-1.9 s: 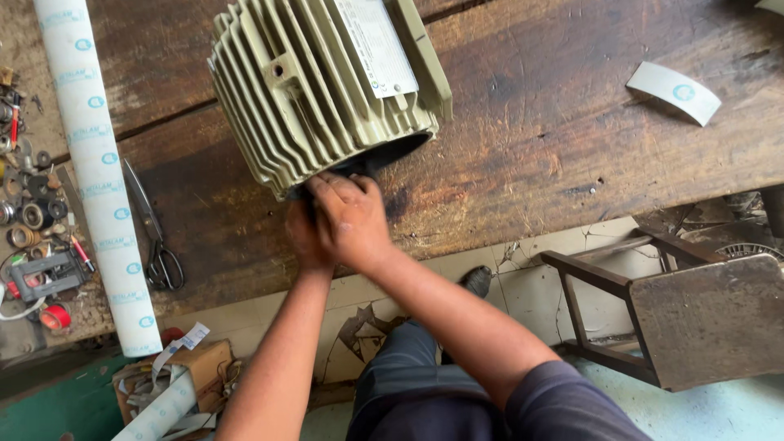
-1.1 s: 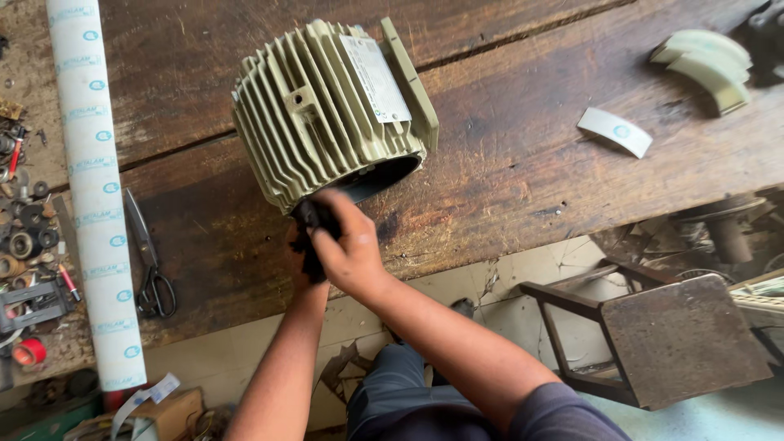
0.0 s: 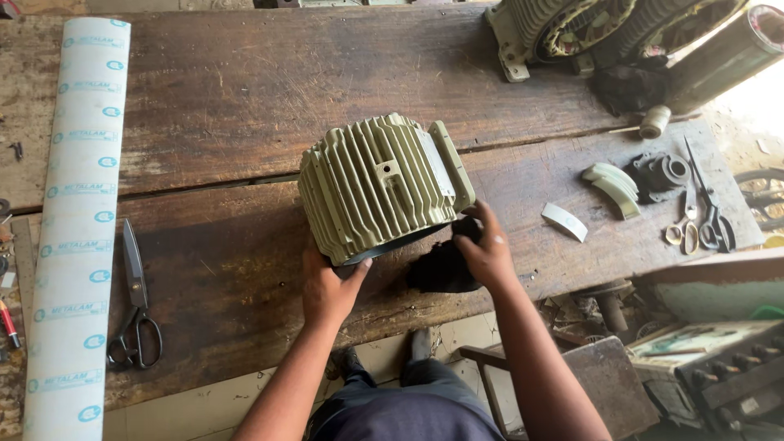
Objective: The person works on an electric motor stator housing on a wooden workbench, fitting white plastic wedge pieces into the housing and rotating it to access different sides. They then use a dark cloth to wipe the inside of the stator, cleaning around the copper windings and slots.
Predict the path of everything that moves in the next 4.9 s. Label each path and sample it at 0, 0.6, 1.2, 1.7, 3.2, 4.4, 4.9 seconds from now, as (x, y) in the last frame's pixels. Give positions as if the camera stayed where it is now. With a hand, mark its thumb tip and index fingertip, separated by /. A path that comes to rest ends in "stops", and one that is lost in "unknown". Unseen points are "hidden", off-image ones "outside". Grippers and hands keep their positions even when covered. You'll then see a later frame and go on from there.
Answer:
pale green finned motor stator housing: (382, 186) (363, 188) (392, 272) (361, 199) (379, 195) stops
dark wiping cloth: (443, 266) (431, 270) (494, 341) (447, 232) (384, 131) (387, 134) (408, 153)
left hand: (367, 261)/(320, 227) (335, 257)/(321, 254) (362, 354)/(343, 360) (315, 220)/(295, 246) (315, 190)/(316, 153) (310, 191)/(315, 155) (314, 186)/(315, 150)
right hand: (459, 238)/(471, 201) (426, 237)/(437, 210) (469, 312)/(465, 265) (415, 179)/(427, 175) (340, 178)/(337, 166) (337, 160)/(343, 145) (438, 93)/(435, 95)

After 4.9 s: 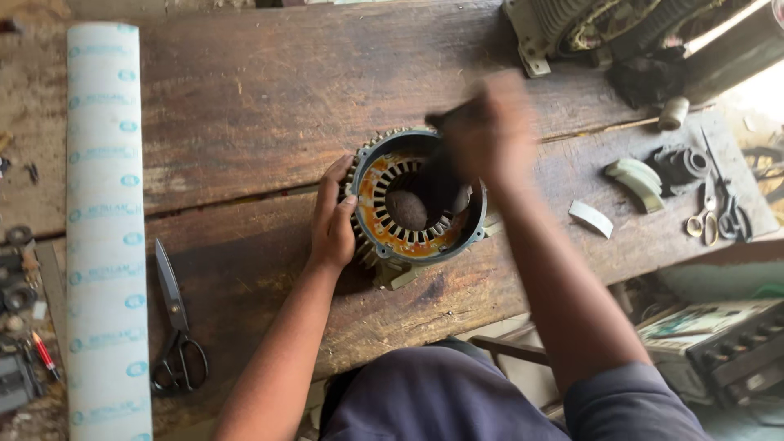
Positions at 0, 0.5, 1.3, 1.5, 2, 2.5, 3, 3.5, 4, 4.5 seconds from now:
pale green finned motor stator housing: (414, 202) (412, 200) (413, 195) (414, 191) (418, 191) (410, 193) (414, 211) (414, 228) stops
dark wiping cloth: (443, 159) (425, 75) (380, 132) (383, 132) (390, 132) (411, 129) (424, 146) (393, 121) (446, 127) (423, 156)
left hand: (350, 197)/(347, 158) (396, 240)/(339, 207) (383, 230)/(335, 194) (382, 230)/(336, 193) (396, 222)/(342, 190) (369, 183)/(353, 153) (363, 187)/(359, 158) (361, 242)/(330, 219) (341, 177)/(346, 161) (344, 161)/(344, 141)
right hand: (474, 97)/(472, 99) (411, 140)/(404, 127) (386, 177)/(366, 169) (392, 169)/(375, 160) (384, 173)/(369, 161) (428, 151)/(421, 139) (481, 167)/(480, 153) (451, 69)/(450, 57) (406, 180)/(381, 171) (388, 200)/(372, 187)

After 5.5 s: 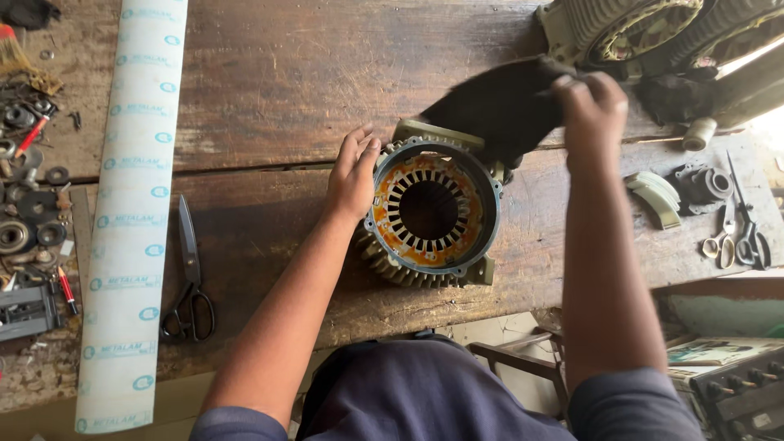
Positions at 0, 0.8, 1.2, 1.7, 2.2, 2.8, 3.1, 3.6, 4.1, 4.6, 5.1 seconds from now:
dark wiping cloth: (500, 108) (425, 139) (430, 138) (425, 134) (424, 136) (437, 136) (435, 132) (439, 129) (431, 133) (474, 122) (463, 146)
left hand: (373, 142)/(372, 127) (378, 155)/(390, 147) (378, 155)/(388, 144) (379, 151)/(387, 132) (378, 153)/(387, 137) (382, 149)/(387, 137) (385, 142)/(393, 134) (384, 143)/(391, 134) (381, 143)/(384, 134) (382, 148)/(392, 145) (379, 155)/(388, 151)
right hand: (563, 84)/(562, 85) (403, 191)/(392, 179) (409, 187)/(399, 177) (403, 176)/(413, 165) (400, 179)/(410, 174) (400, 170)/(411, 170) (406, 166)/(417, 162) (416, 162)/(424, 160) (406, 167)/(414, 163) (533, 121)/(532, 119) (418, 170)/(423, 166)

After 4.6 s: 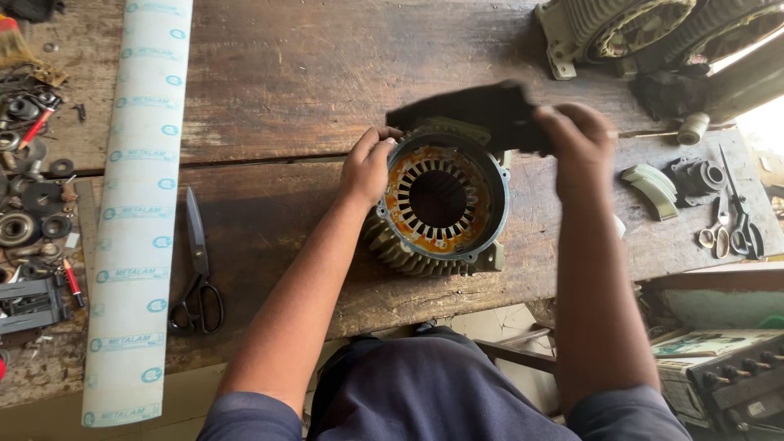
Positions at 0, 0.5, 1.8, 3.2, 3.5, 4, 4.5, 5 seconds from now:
dark wiping cloth: (480, 113) (469, 136) (455, 142) (463, 140) (467, 144) (486, 140) (477, 141) (488, 146)
right hand: (538, 111)/(537, 109) (425, 161)/(430, 157) (421, 176)/(413, 168) (431, 186)/(418, 175) (492, 140)/(482, 127) (514, 124)/(503, 105) (458, 178)/(448, 168) (477, 195)/(470, 180)

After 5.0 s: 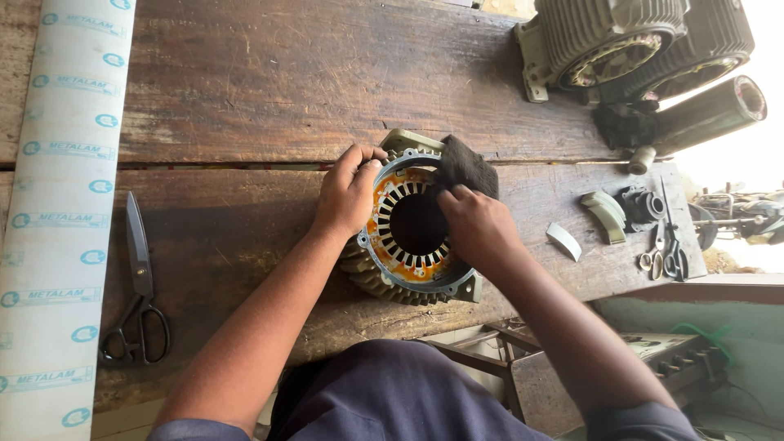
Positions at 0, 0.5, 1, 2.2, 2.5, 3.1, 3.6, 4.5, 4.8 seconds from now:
dark wiping cloth: (466, 169) (466, 167) (444, 186) (474, 176) (456, 176) (481, 200) (476, 229) (453, 234) (444, 227)
left hand: (374, 162)/(382, 158) (376, 163)/(384, 159) (376, 163)/(383, 160) (390, 175)/(382, 160) (390, 172)/(383, 158) (397, 168)/(389, 155) (398, 169)/(389, 156) (392, 168)/(382, 156) (389, 169)/(381, 157)
right hand: (451, 217)/(444, 201) (451, 222)/(446, 190) (450, 171)/(442, 161) (470, 209)/(459, 187) (462, 198)/(455, 183) (483, 224)/(486, 221) (483, 237)/(484, 233) (470, 245)/(475, 248) (458, 244)/(471, 247)

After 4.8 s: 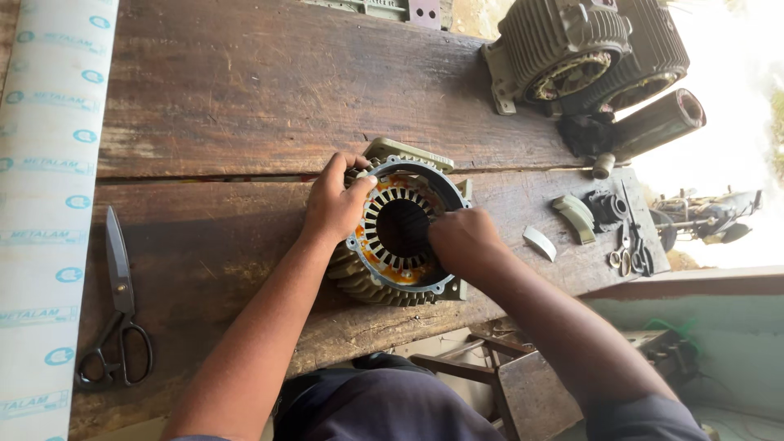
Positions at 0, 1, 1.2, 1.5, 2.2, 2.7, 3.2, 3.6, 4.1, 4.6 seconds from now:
pale green finned motor stator housing: (401, 228) (385, 224) (387, 224) (389, 224) (383, 282) (382, 279) (383, 263) (392, 236) (353, 159) (357, 148)
dark wiping cloth: (426, 233) (516, 224) stops
left hand: (371, 179)/(363, 168) (339, 216)/(338, 199) (374, 260)/(350, 258) (381, 261)/(356, 262) (417, 349)/(379, 360) (426, 351)/(386, 358) (424, 320)/(386, 335) (385, 188)/(350, 222) (322, 44)/(304, 81) (293, 142)/(253, 104)
right hand: (440, 250)/(452, 252) (365, 320)/(365, 269) (354, 306)/(366, 270) (362, 302)/(372, 280) (398, 373)/(396, 352) (405, 364)/(410, 345) (407, 350)/(412, 328) (386, 241)/(393, 216) (330, 92)/(345, 86) (399, 136)/(419, 96)

